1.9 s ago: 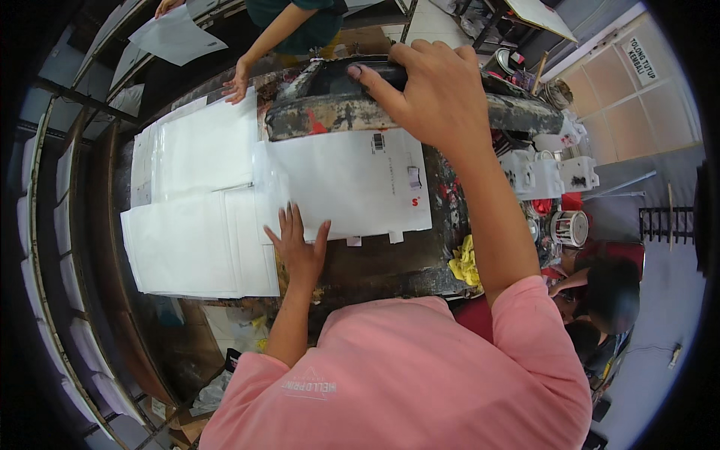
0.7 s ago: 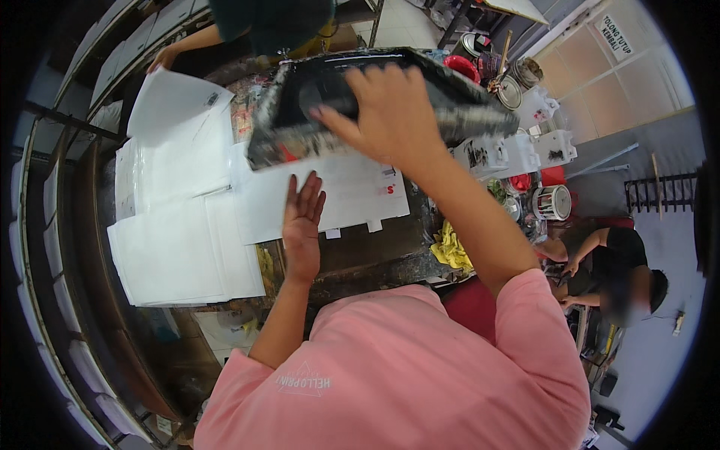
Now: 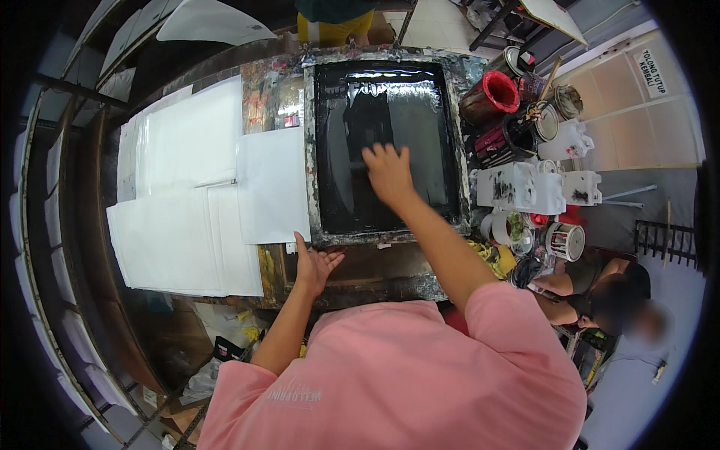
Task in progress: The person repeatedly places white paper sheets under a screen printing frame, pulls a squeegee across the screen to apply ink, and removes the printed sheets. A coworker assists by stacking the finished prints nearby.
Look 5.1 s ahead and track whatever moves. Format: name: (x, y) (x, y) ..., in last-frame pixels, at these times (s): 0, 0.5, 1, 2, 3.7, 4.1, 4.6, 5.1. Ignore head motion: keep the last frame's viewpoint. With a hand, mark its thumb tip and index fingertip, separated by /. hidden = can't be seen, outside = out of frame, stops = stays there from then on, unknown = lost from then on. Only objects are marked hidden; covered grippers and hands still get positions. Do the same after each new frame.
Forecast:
ink-stained screen printing frame: (385, 148) (381, 146) (392, 112) (405, 105) (407, 104) (405, 98) (405, 114) (386, 142)
black squeegee: (377, 155) (394, 204) (406, 108) (402, 94) (388, 71) (398, 67) (402, 103) (387, 151)
white sheet: hidden hidden hidden hidden (340, 184) (277, 185) stops
left hand: (293, 230)/(317, 243) (287, 242)/(323, 227) (314, 241)/(276, 219) (316, 238)/(275, 216) (362, 228)/(359, 205) (365, 226)/(361, 203) (357, 220)/(347, 184) (301, 234)/(330, 231)
right hand: (373, 167)/(367, 154) (377, 218)/(394, 191) (366, 115)/(411, 100) (362, 100)/(409, 90) (351, 76)/(400, 59) (358, 72)/(404, 61) (365, 115)/(407, 97) (394, 161)/(383, 142)

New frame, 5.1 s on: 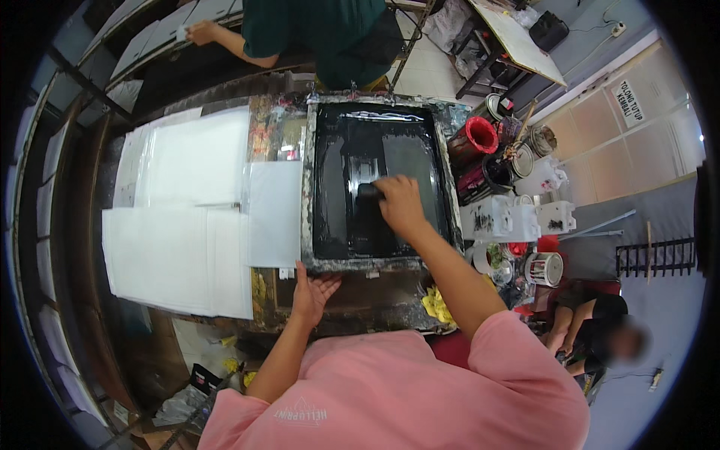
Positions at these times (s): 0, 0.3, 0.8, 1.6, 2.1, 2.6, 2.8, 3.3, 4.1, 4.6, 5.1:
ink-stained screen printing frame: (377, 182) (377, 182) (377, 182) (377, 182) (378, 177) (396, 130) (401, 127) (409, 140) (405, 118) (407, 114) (382, 186)
black squeegee: (378, 190) (372, 122) (375, 240) (363, 160) (387, 222) (395, 127) (398, 117) (404, 129) (378, 77) (393, 90) (378, 227)
white sheet: (276, 214) (276, 214) (276, 214) (276, 214) (276, 214) (276, 214) (276, 214) (312, 204) (245, 43) stops
white sheet: hidden hidden hidden hidden hidden hidden hidden hidden (333, 212) (276, 222) (276, 222)
left hand: (295, 261)/(321, 263) (291, 270)/(316, 274) (297, 261)/(323, 263) (300, 264)/(316, 276) (290, 254)/(329, 239) (308, 273)/(272, 250) (310, 271)/(271, 250) (261, 226)/(234, 211) (358, 263)/(358, 242) (363, 262)/(360, 238) (280, 256)/(322, 254)
right hand: (384, 199)/(375, 182) (368, 129)/(360, 120) (377, 242)/(372, 225) (368, 172)/(361, 160) (365, 229)/(388, 210) (365, 129)/(402, 126) (366, 116)/(403, 114) (367, 123)/(402, 110) (360, 75)/(405, 91) (361, 87)/(402, 89) (379, 233)/(379, 213)

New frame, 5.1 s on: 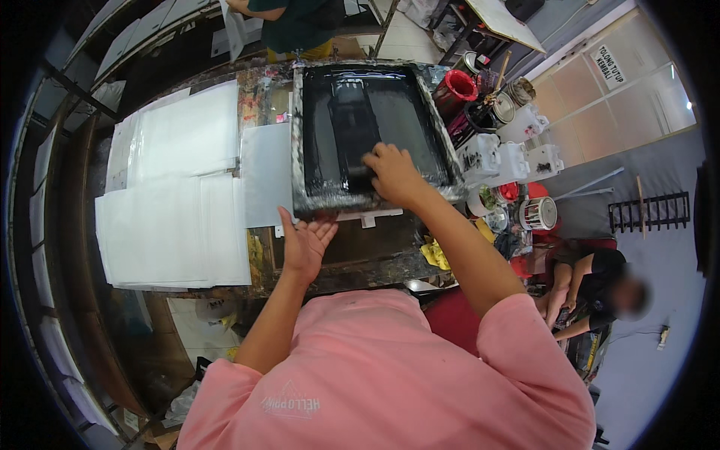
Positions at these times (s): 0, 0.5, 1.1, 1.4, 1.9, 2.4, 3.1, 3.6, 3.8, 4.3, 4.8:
ink-stained screen printing frame: (369, 133) (358, 141) (352, 128) (369, 95) (374, 68) (378, 80) (369, 92) (360, 82) (364, 78) (361, 88) (361, 85)
black squeegee: (369, 172) (359, 173) (372, 182) (382, 90) (380, 42) (384, 62) (384, 81) (403, 83) (410, 83) (398, 88) (398, 89)
white sheet: (268, 174) (268, 174) (268, 174) (268, 174) (310, 169) (236, 156) (200, 56) stops
stack of blank white sheets: (172, 233) (172, 233) (172, 233) (172, 233) (172, 233) (172, 233) (172, 233) (186, 229) (200, 226) (194, 234) (193, 237)
left hand: (276, 205)/(317, 207) (289, 220)/(313, 241) (300, 206)/(334, 206) (313, 188)/(308, 164) (286, 199)/(258, 185) (194, 185)/(168, 178) (213, 258)/(195, 259) (125, 233)/(114, 232) (125, 236)/(116, 234) stops
right hand: (371, 178)/(369, 159) (362, 178)/(353, 167) (370, 189)/(375, 167) (355, 97)/(380, 88) (354, 45)/(381, 42) (366, 58)/(389, 54) (367, 81)/(387, 72) (388, 85)/(401, 79) (391, 88)/(403, 79) (385, 90)/(396, 81) (378, 94)/(393, 82)

